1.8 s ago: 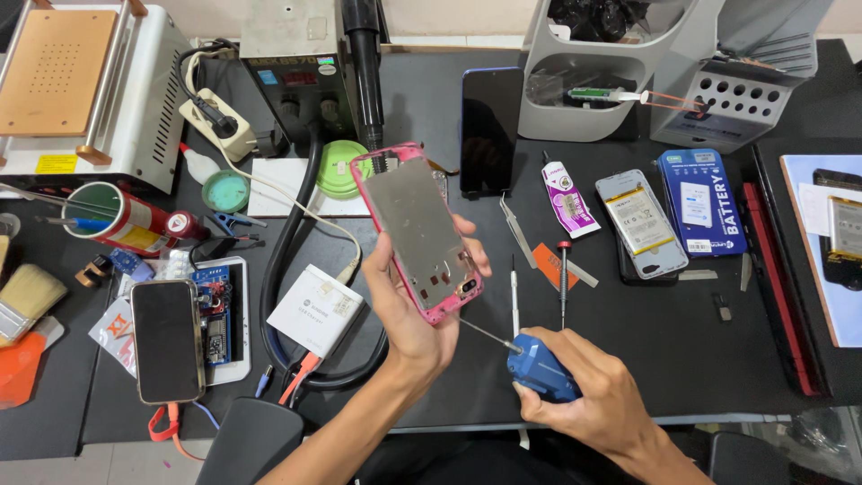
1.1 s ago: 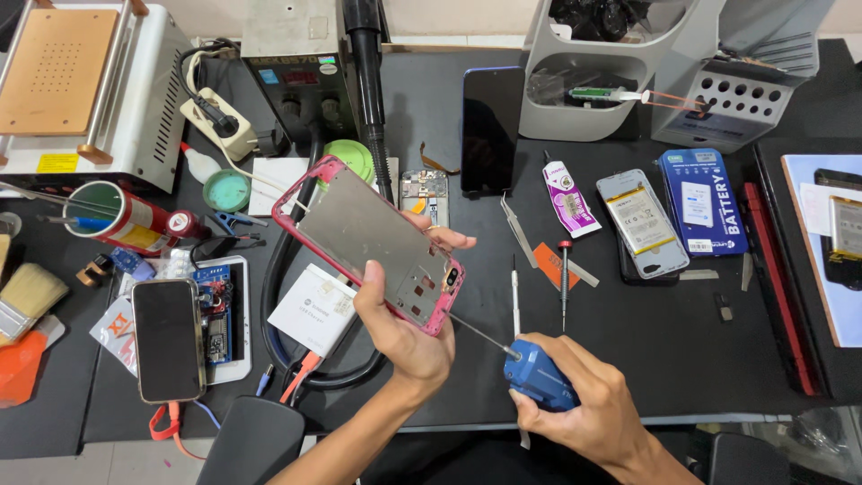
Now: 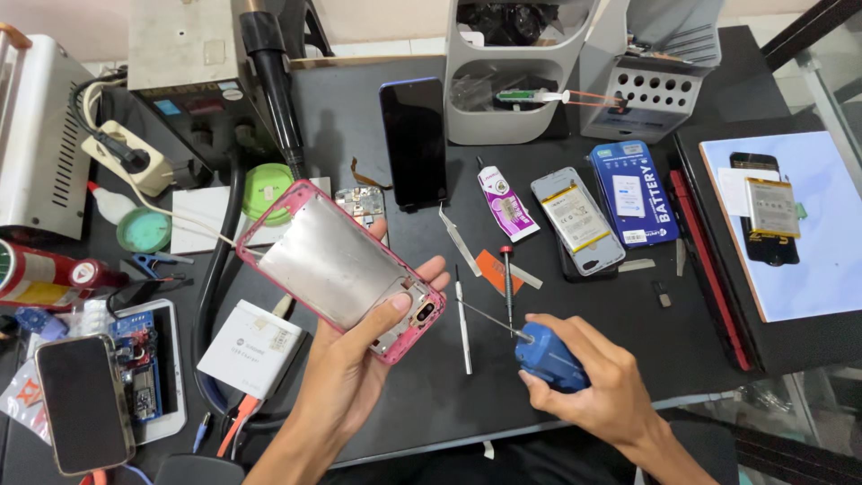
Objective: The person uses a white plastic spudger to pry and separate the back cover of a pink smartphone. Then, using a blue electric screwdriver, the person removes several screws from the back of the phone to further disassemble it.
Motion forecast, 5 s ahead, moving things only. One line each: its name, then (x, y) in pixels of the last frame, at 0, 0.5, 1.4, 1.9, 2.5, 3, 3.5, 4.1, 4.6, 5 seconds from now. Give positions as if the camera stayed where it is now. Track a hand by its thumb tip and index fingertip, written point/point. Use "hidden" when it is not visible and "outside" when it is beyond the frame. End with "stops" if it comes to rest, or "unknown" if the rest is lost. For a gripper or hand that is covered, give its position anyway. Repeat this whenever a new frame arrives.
pink phone back housing: (342, 271) (362, 272) (368, 274) (358, 272) stops
blue electric screwdriver: (554, 360) (556, 369) (547, 378) (544, 377) (535, 379) (536, 378) (540, 370) (534, 378) (543, 372) (536, 376)
left hand: (402, 298)/(378, 227) (396, 322)/(399, 238) (384, 320)/(418, 255) (377, 320)/(401, 248) (381, 319)/(401, 253) (381, 318)/(404, 257) (386, 312)/(405, 255) (383, 314)/(408, 257) (379, 314)/(401, 247) (379, 313)/(404, 249)
right hand: (529, 373)/(534, 317) (533, 382)/(536, 327) (527, 396)/(524, 341) (524, 392)/(524, 337) (518, 396)/(515, 340) (514, 398)/(513, 343) (519, 390)/(519, 334) (516, 397)/(513, 342) (521, 390)/(522, 336) (515, 394)/(514, 339)

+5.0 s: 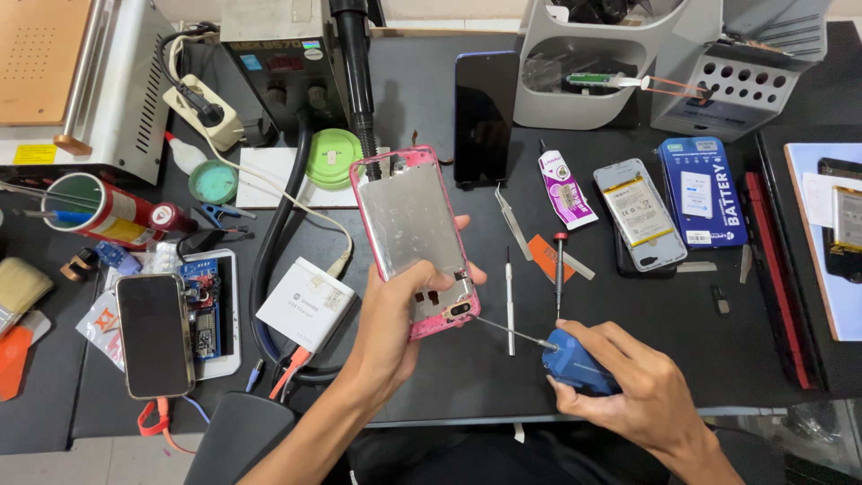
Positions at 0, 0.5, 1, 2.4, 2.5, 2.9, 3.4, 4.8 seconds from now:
pink phone back housing: (415, 242) (421, 243) (428, 249) (428, 245) (426, 244) (407, 248) (376, 253) (458, 259)
blue electric screwdriver: (580, 365) (580, 365) (573, 370) (560, 377) (567, 377) (539, 376) (523, 386) (603, 350)
left hand: (438, 281)/(463, 222) (444, 284)/(470, 226) (449, 287)/(476, 234) (452, 288)/(477, 237) (448, 286)/(473, 234) (423, 269)/(449, 224) (403, 272)/(414, 218) (471, 292)/(480, 266)
right hand: (556, 381)/(562, 326) (557, 383)/(562, 328) (554, 388)/(555, 330) (542, 399)/(539, 338) (546, 395)/(547, 338) (518, 393)/(521, 337) (503, 401)/(505, 347) (574, 360)/(583, 307)

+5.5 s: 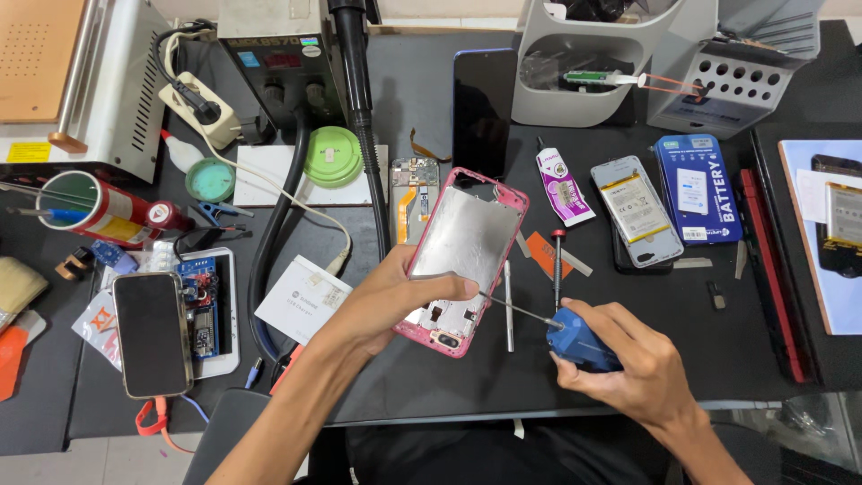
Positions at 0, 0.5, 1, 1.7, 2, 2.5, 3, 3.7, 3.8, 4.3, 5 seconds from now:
pink phone back housing: (461, 261) (455, 254) (450, 254) (453, 256) (454, 260) (455, 260) (472, 241) (509, 310) (516, 315) (524, 300) (524, 300)
blue electric screwdriver: (586, 344) (581, 347) (582, 351) (581, 354) (582, 352) (583, 352) (573, 364) (589, 312) (591, 313) (588, 319) (594, 323)
left hand: (468, 292)/(477, 270) (462, 279)/(473, 264) (459, 272)/(467, 260) (460, 273)/(466, 262) (463, 276)/(471, 263) (462, 274)/(470, 261) (510, 283)/(520, 253) (476, 315)/(460, 323) (476, 326)/(457, 330) (503, 300)/(491, 264) (515, 309)/(500, 297)
right hand: (560, 356)/(570, 303) (554, 363)/(560, 312) (554, 368)/(562, 316) (554, 372)/(561, 318) (556, 369)/(563, 314) (556, 369)/(563, 316) (587, 351)/(534, 319) (564, 330)/(563, 295) (570, 332)/(568, 293) (564, 339)/(566, 291) (572, 346)/(569, 299)

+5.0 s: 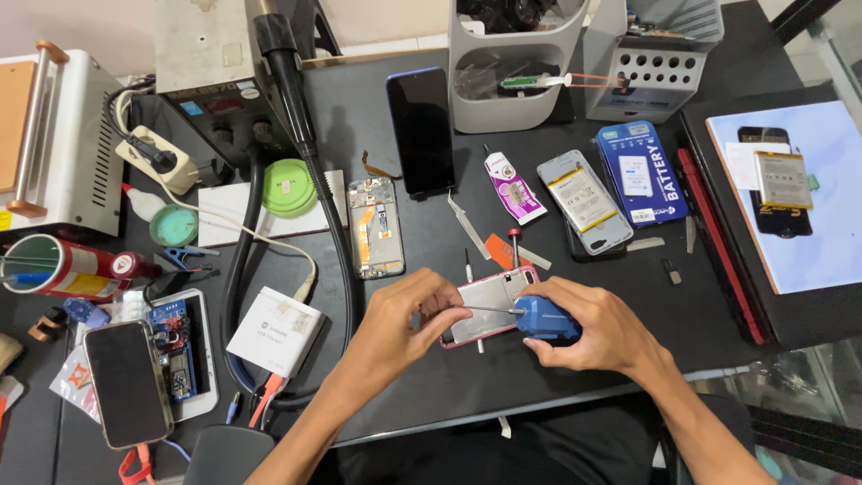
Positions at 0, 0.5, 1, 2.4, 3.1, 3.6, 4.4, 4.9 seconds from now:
pink phone back housing: (486, 306) (486, 306) (486, 306) (486, 306) (486, 306) (486, 306) (484, 340) (440, 316)
blue electric screwdriver: (550, 319) (549, 314) (558, 300) (545, 304) (551, 307) (594, 295) (564, 323) (537, 327)
left hand: (467, 317)/(452, 307) (471, 321)/(452, 313) (475, 332)/(460, 323) (459, 306)/(446, 297) (452, 317)/(439, 315) (417, 283)/(428, 268) (490, 355)/(489, 300) (450, 316)/(446, 235)
right hand: (533, 344)/(524, 299) (525, 339)/(529, 295) (533, 321)/(550, 283) (519, 324)/(542, 283) (529, 332)/(555, 294) (573, 276)/(563, 281) (561, 323)/(530, 312) (518, 346)/(520, 303)

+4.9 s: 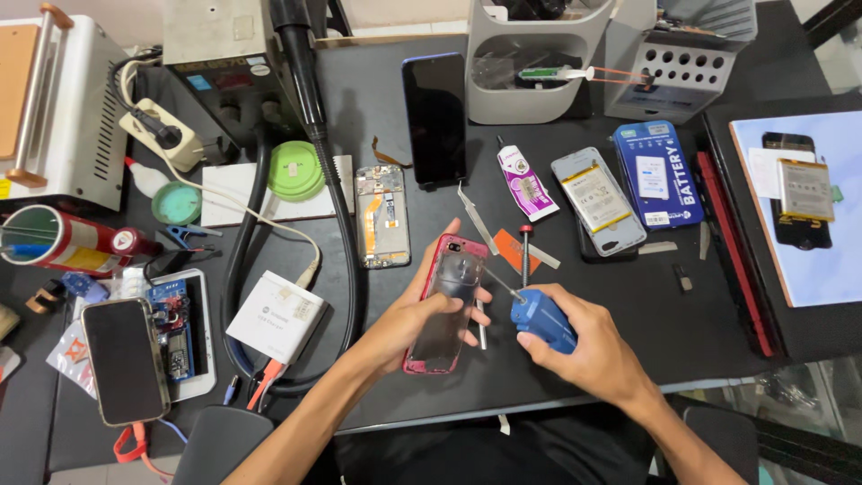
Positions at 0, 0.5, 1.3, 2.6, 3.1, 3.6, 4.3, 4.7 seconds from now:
pink phone back housing: (446, 306) (446, 310) (442, 312) (438, 307) (439, 303) (431, 297) (442, 297) (448, 306)
blue electric screwdriver: (544, 322) (542, 325) (540, 328) (532, 334) (513, 347) (490, 369) (481, 368) (518, 348)
left hand: (457, 306)/(456, 224) (455, 315)/(464, 227) (454, 316)/(465, 231) (469, 296)/(457, 231) (467, 289)/(433, 228) (457, 287)/(407, 229) (475, 296)/(427, 233) (475, 299)/(447, 224)
right hand: (524, 340)/(528, 296) (518, 340)/(532, 293) (515, 343)/(530, 293) (511, 354)/(521, 303) (489, 365)/(502, 324) (469, 386)/(474, 351) (458, 385)/(466, 350) (493, 366)/(500, 317)

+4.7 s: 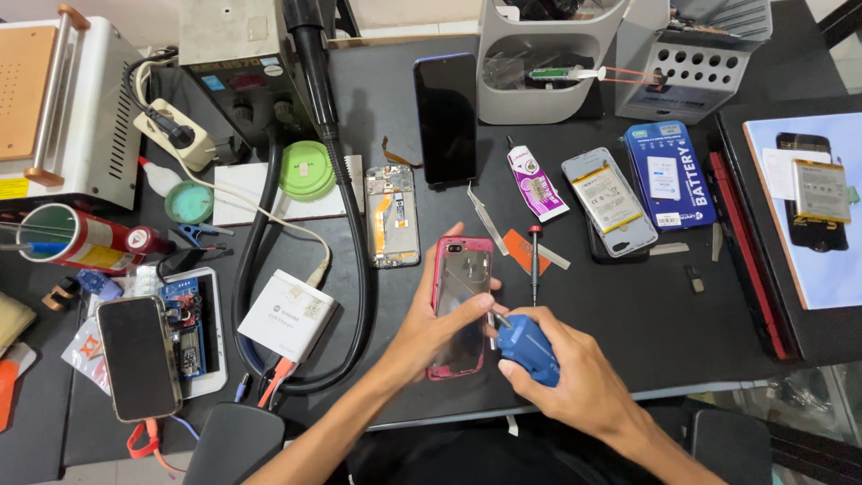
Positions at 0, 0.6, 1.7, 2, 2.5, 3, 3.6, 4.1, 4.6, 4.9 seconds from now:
pink phone back housing: (461, 307) (450, 307) (450, 305) (446, 298) (444, 298) (442, 295) (446, 298) (474, 345) (505, 384) (534, 390)
blue electric screwdriver: (529, 350) (540, 343) (540, 346) (528, 354) (524, 355) (525, 351) (524, 355) (550, 360) (557, 364) (575, 362)
left hand: (488, 300)/(460, 226) (470, 313)/(473, 233) (469, 311)/(468, 231) (481, 294)/(454, 222) (479, 290)/(444, 224) (477, 287)/(441, 222) (476, 289)/(446, 222) (504, 352)/(507, 294) (459, 289)/(459, 288) (464, 317)/(454, 313)
right hand: (504, 367)/(512, 319) (517, 360)/(525, 310) (518, 362)/(524, 315) (509, 372)/(515, 324) (504, 372)/(511, 328) (502, 369)/(512, 323) (503, 372)/(510, 324) (538, 344)/(502, 322) (538, 361)/(502, 344) (552, 369)/(521, 341)

